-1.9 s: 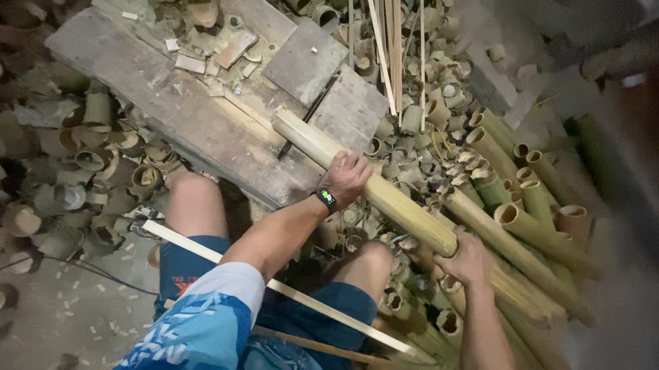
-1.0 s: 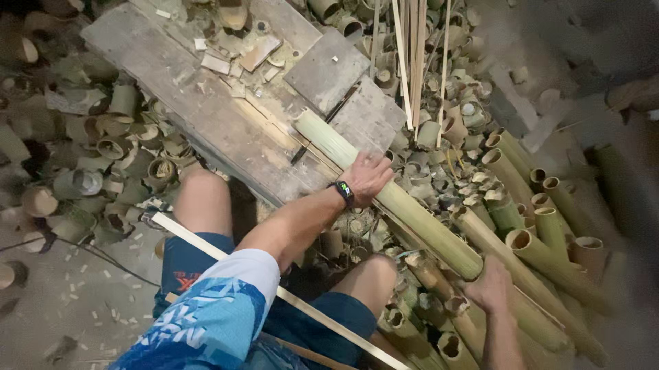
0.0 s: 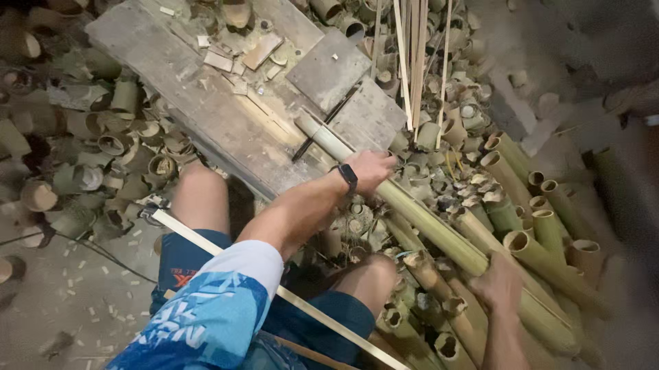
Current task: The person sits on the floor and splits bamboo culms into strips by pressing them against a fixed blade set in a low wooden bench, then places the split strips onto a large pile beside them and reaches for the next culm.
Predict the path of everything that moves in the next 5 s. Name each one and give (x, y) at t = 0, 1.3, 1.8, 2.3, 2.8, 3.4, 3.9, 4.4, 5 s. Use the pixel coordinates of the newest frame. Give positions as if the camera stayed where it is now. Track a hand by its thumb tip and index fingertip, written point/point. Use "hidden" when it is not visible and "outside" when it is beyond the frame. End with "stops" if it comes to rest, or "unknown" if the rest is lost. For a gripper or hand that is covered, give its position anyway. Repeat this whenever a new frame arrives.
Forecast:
long green bamboo culm section: (396, 197) (398, 191) (399, 188) (401, 205) (403, 264) (486, 237) (254, 180) (256, 227) (266, 221)
thin bamboo measuring stick: (407, 193) (401, 217) (401, 210) (433, 249) (485, 312) (566, 266) (505, 354) (464, 287) (321, 241)
left hand: (378, 187)/(386, 180) (403, 191)/(379, 170) (415, 170)/(383, 160) (391, 189)/(402, 175) (309, 265)/(319, 243) (365, 297)/(382, 263) (288, 202)/(296, 185) (129, 166)/(160, 161) (168, 153)/(182, 144)
right hand: (468, 276)/(488, 258) (467, 276)/(472, 259) (475, 274)/(481, 254) (462, 290)/(472, 264) (493, 306)/(498, 292) (575, 323)/(587, 308) (492, 325)/(492, 315) (438, 263)/(438, 255) (354, 270)/(357, 262)

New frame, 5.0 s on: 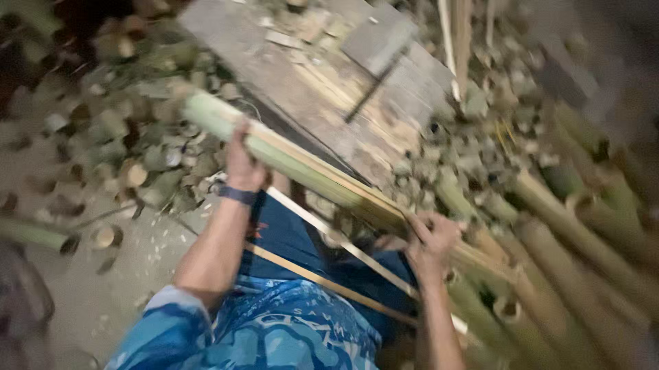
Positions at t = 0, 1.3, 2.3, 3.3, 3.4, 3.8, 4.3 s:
long green bamboo culm section: (324, 180) (389, 196) (433, 165) (443, 165) (441, 168) (440, 165) (446, 161)
thin bamboo measuring stick: (376, 197) (436, 217) (471, 181) (481, 181) (489, 189) (488, 188) (493, 191)
left hand: (241, 120)/(249, 116) (296, 116)/(304, 117) (352, 93)/(358, 81) (370, 68)/(362, 79) (371, 61)/(362, 73) (369, 75)/(363, 76) (367, 80)/(363, 78)
right hand: (408, 226)/(410, 218) (381, 188)/(387, 175) (443, 192)/(448, 166) (447, 188)/(467, 174) (447, 193)/(464, 181) (451, 192)/(465, 180) (446, 185)/(457, 180)

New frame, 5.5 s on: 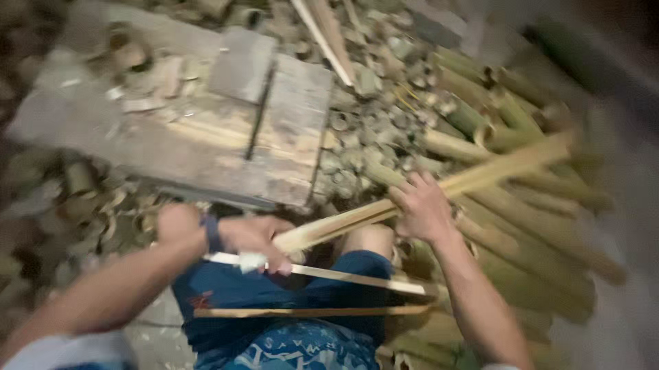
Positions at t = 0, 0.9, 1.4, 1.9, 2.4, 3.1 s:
long green bamboo culm section: (422, 195) (103, 114) outside hidden hidden hidden
thin bamboo measuring stick: (432, 190) hidden hidden (448, 189) (485, 319) (428, 323)
pale flat bamboo strip: (319, 272) (319, 272) (319, 272) (319, 272) (304, 328) (316, 309)
tan flat bamboo strip: (309, 311) (309, 311) (309, 311) (309, 311) (317, 324) (342, 307)
left hand: (289, 269)/(299, 251) (204, 241)/(155, 220) outside (292, 292)/(296, 229) (243, 330)/(226, 320) (385, 275)/(399, 257)

